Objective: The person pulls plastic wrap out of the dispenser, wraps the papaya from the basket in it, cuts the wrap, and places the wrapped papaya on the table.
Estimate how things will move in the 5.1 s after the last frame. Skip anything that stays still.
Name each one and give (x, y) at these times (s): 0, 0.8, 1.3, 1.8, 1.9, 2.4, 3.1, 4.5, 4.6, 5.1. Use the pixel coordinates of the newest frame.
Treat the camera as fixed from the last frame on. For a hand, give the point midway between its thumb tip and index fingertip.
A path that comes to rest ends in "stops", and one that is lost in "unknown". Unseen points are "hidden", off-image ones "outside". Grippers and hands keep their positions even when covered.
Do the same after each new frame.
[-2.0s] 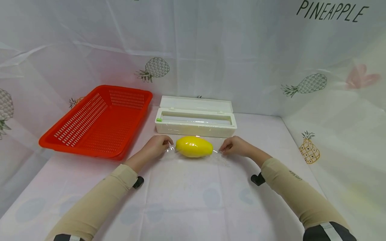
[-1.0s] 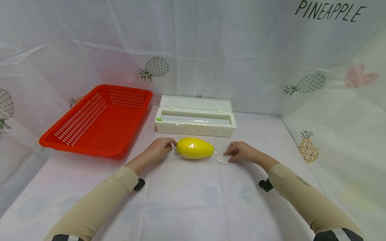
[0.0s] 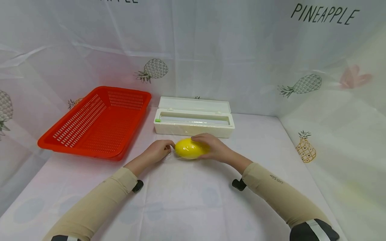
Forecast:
left hand: (173, 151) (178, 143) (188, 145) (190, 147) (190, 147) (189, 147) (191, 142) (188, 138) (186, 136) (194, 143)
right hand: (196, 150) (192, 150) (191, 150) (194, 149) (194, 149) (194, 147) (194, 142) (197, 145) stops

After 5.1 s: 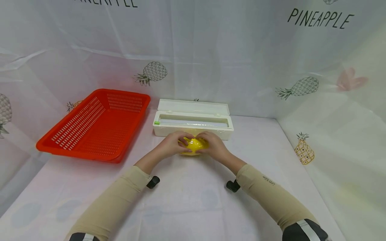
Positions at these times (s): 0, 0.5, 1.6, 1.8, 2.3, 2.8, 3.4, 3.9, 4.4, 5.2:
left hand: (193, 145) (189, 143) (188, 140) (189, 139) (189, 139) (189, 140) (180, 139) (189, 141) stops

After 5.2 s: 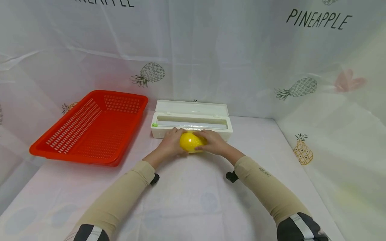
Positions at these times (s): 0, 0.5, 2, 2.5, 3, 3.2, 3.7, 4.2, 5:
left hand: (188, 144) (188, 143) (187, 142) (184, 141) (183, 141) (183, 141) (183, 141) (183, 142) (166, 129)

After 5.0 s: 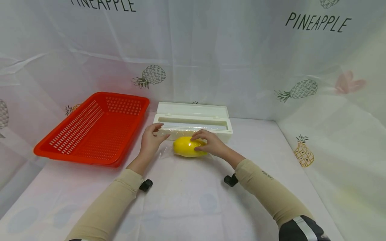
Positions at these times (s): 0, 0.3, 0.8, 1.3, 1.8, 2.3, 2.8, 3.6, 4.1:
left hand: (166, 130) (161, 128) (161, 127) (161, 127) stops
right hand: (193, 146) (192, 146) (189, 139) (176, 130) (167, 125) (157, 127) (156, 127) (158, 128) (159, 128)

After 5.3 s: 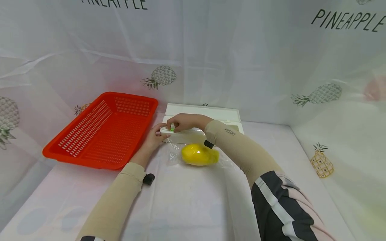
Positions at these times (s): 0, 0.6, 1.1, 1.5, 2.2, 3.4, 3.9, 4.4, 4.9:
green sliding cutter: (173, 129) (184, 130) (199, 132) (204, 132) (215, 133) (234, 135) (238, 135) stops
right hand: (171, 132) (182, 133) (197, 134) (202, 135) (214, 136) (234, 139) (238, 140) stops

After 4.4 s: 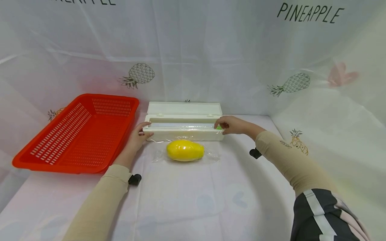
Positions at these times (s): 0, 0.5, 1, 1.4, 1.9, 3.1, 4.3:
left hand: (150, 129) (150, 129) (150, 129) (150, 129) (151, 127) (149, 127) (179, 131)
right hand: (220, 133) (221, 133) (223, 133) (223, 133) (203, 130) (191, 134) (190, 132)

